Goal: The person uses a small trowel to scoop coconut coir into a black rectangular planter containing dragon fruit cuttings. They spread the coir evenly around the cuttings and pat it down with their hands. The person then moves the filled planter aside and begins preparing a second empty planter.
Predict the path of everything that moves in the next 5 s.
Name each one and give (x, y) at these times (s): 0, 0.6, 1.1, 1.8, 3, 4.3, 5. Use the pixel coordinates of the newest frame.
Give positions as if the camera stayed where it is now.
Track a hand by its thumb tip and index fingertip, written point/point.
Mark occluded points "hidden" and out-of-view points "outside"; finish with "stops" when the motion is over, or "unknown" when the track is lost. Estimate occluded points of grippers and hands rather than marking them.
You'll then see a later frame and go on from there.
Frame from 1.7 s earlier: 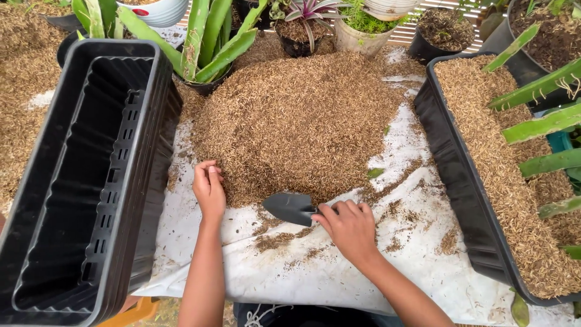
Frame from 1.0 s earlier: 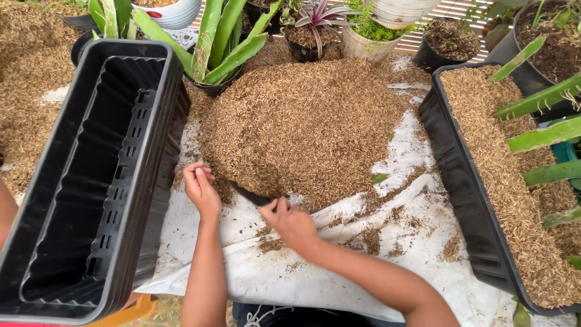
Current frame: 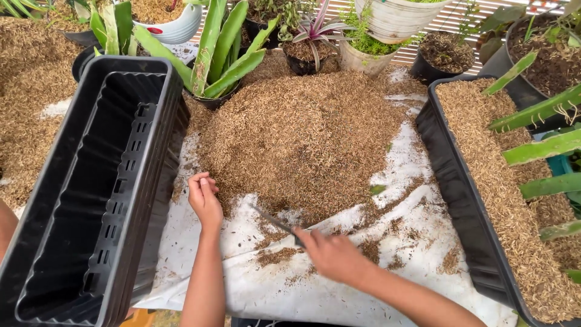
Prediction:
small black garden trowel: (281, 226) (311, 168) (323, 146) (241, 177) (261, 184) (280, 119) (395, 117)
left hand: (202, 180)/(209, 175) (201, 180)/(208, 176) (201, 180)/(207, 176) (178, 211)/(184, 206) (184, 201)/(191, 198) (181, 200)/(189, 198) (188, 195)/(195, 195)
right hand: (310, 240)/(298, 231) (329, 193)/(321, 179) (342, 169)/(332, 155) (253, 194)/(240, 178) (271, 197)/(261, 181) (292, 140)/(287, 126) (408, 148)/(414, 118)

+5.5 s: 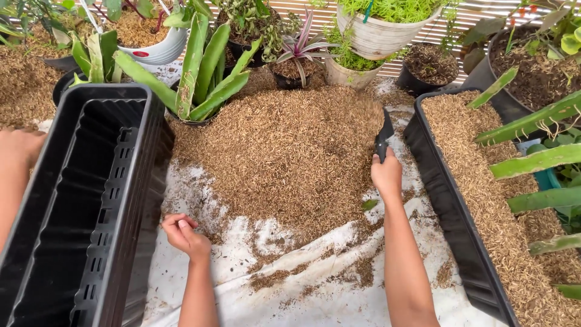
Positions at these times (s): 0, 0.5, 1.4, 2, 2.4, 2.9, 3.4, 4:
small black garden trowel: (384, 137) (355, 127) (339, 222) (347, 152) (378, 151) (376, 189) stops
left hand: (177, 219)/(184, 217) (179, 219)/(185, 218) (176, 220)/(182, 219) (180, 216)/(185, 215) (187, 209)/(186, 207) (233, 207)/(233, 199) (123, 202)/(126, 190) (134, 191)/(126, 192)
right hand: (375, 156)/(381, 152) (366, 163)/(367, 142) (374, 222)/(367, 224) (373, 145)/(391, 168) (399, 180)/(390, 190) (372, 230)/(382, 215) (374, 231)/(378, 218) (375, 232)/(376, 221)

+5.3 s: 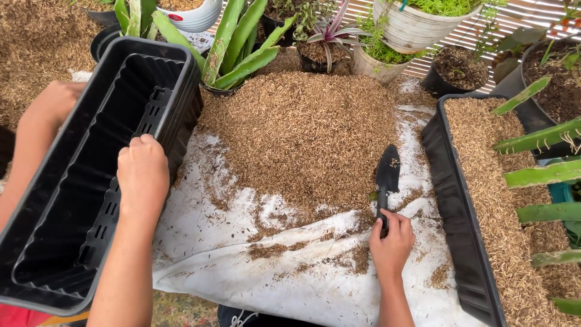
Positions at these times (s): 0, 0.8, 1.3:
left hand: (147, 159)/(149, 156) (128, 171)/(144, 168) (158, 153)/(136, 171)

